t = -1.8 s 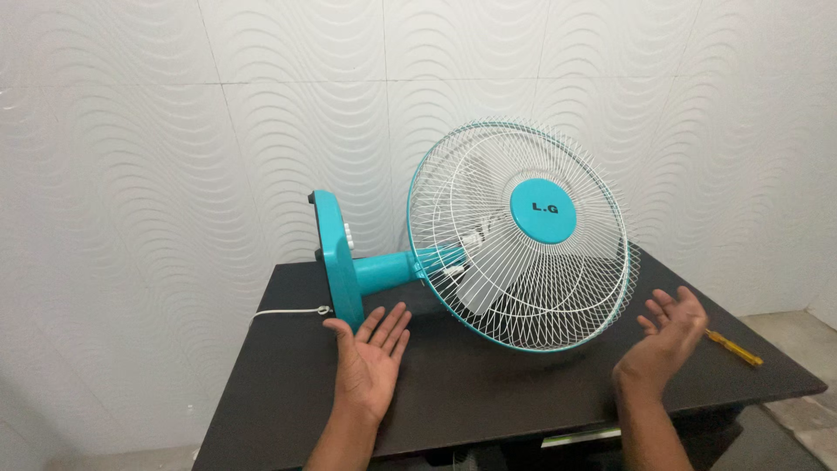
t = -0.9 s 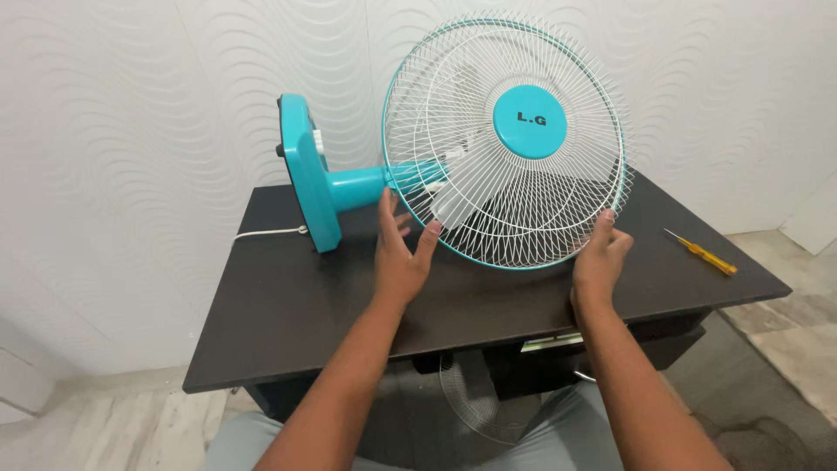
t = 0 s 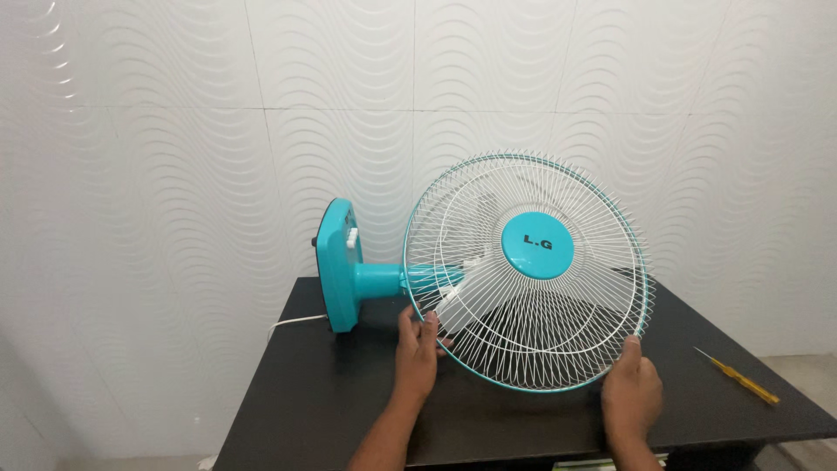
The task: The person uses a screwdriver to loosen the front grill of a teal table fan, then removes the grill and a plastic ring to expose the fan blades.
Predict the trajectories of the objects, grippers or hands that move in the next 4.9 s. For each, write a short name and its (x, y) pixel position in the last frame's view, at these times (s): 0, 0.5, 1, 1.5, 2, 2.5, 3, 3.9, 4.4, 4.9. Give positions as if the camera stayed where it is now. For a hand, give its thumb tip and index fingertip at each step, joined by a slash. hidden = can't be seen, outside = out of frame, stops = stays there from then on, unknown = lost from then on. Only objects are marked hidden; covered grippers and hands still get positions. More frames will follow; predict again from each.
teal table fan: (488, 272) (503, 276) (496, 278) (495, 285) (480, 295) (480, 315) (494, 329) (512, 343) (448, 314) (458, 309)
left hand: (429, 316)/(422, 305) (468, 343)/(464, 346) (381, 246)/(369, 232) (401, 280)/(391, 282) (389, 289)/(380, 299) (462, 336)/(423, 357) (477, 289)/(423, 282) (383, 269)/(394, 282) (370, 333)/(370, 336) (392, 295)/(386, 309)
right hand: (633, 339)/(614, 378) (604, 331)/(655, 347) (603, 336)/(660, 348) (529, 370)/(580, 315) (539, 377)/(568, 319) (563, 382)/(606, 351) (594, 442)/(542, 417) (799, 415)/(679, 419) (673, 262)/(620, 289) (576, 402)/(640, 385)

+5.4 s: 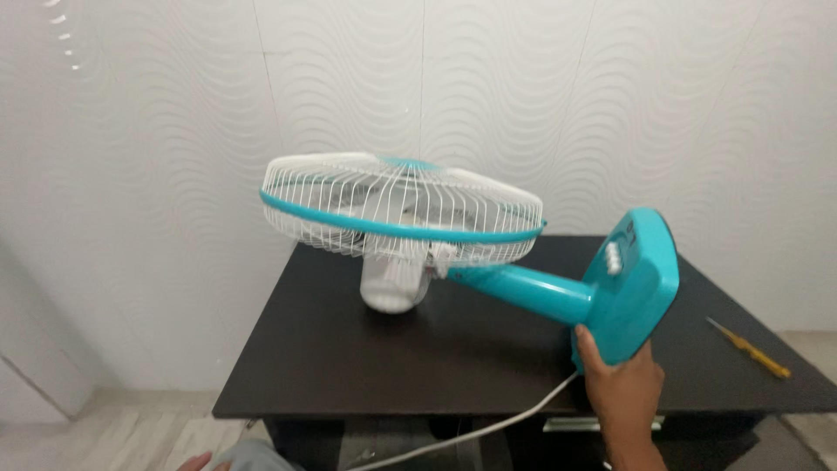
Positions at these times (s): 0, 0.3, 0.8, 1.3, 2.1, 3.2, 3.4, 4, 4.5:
teal table fan: (458, 251) (452, 242) (448, 239) (452, 233) (464, 231) (454, 228) (453, 227) (453, 232) (446, 233)
yellow screwdriver: (751, 349) (751, 349) (751, 349) (751, 349) (751, 349) (751, 349) (751, 349) (751, 349) (735, 335)
white power cord: (477, 433) (421, 449) (426, 446) (429, 446) outside (566, 454) (566, 402) stops
left hand: (228, 433)/(222, 431) (216, 467)/(214, 463) outside outside (240, 419)/(231, 434) outside (536, 443)/(531, 416) (498, 150)/(458, 136) (495, 157)/(426, 171)
right hand: (577, 333)/(615, 329) (575, 318)/(610, 318) (573, 321)/(602, 323) (572, 321)/(601, 328) (574, 319)/(602, 331) (572, 319)/(599, 327) (570, 320)/(597, 330) (571, 337)/(599, 335) (727, 346)/(757, 333)

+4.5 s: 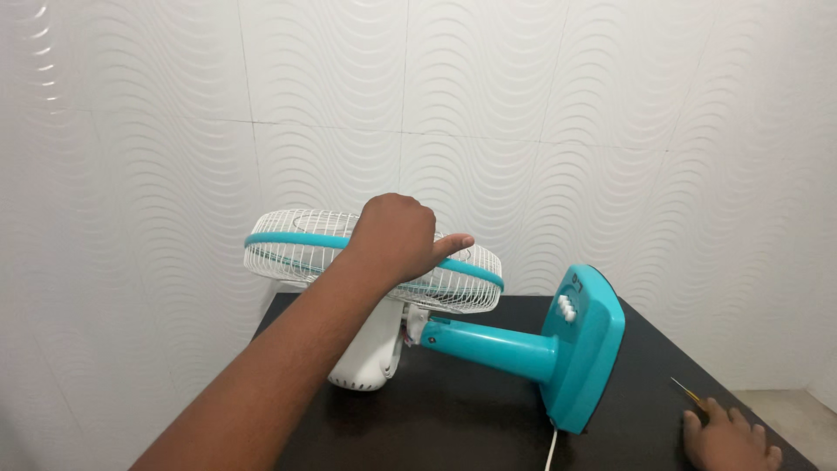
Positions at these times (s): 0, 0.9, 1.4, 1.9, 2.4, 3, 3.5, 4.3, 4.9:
teal table fan: (425, 311) (419, 323) (411, 336) (415, 333) (411, 329) (407, 332) (409, 335) stops
yellow screwdriver: (697, 400) (591, 391) (532, 351) (524, 342) (525, 343) (515, 344) (525, 344) (524, 356) (523, 355)
left hand: (469, 243)/(406, 253) (430, 249)/(399, 249) (408, 287)/(381, 252) (401, 267)/(392, 255) (420, 244)/(406, 232) (420, 248)/(409, 236) (424, 252)/(409, 237) stops
right hand: (692, 413)/(716, 398) (593, 418)/(613, 403) (524, 357)/(535, 341) (526, 347)/(530, 330) (521, 350)/(526, 335) (508, 348)/(518, 335) (519, 346)/(530, 335) (513, 355)/(520, 332) (518, 357)/(527, 338)

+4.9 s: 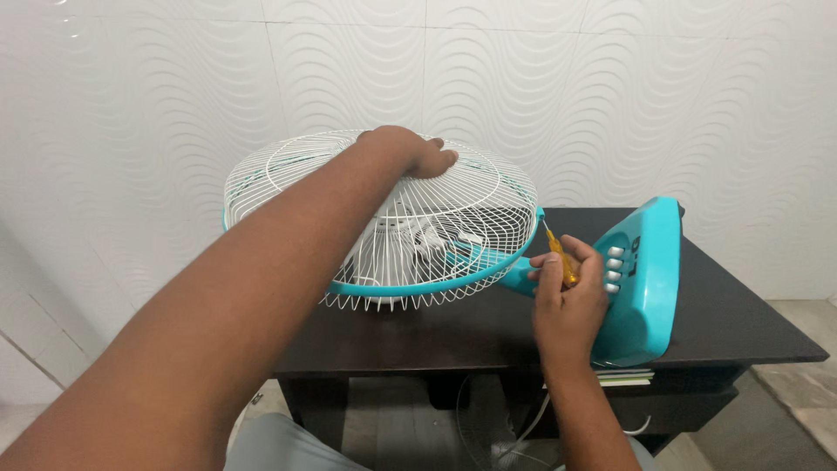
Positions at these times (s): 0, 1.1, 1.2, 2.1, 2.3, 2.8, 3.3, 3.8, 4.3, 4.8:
yellow screwdriver: (558, 254) (557, 248) (556, 249) (552, 246) (552, 246) (549, 246) (553, 246) (554, 244) (553, 240) (556, 236)
right hand: (551, 257)/(562, 240) (553, 242)/(554, 244) (552, 242)/(554, 241) (546, 247)/(561, 244) (546, 243)/(560, 241) (546, 245)/(557, 240) (549, 247)/(561, 242) (552, 242)/(564, 238) (548, 237)/(554, 233) (553, 234)/(562, 238)

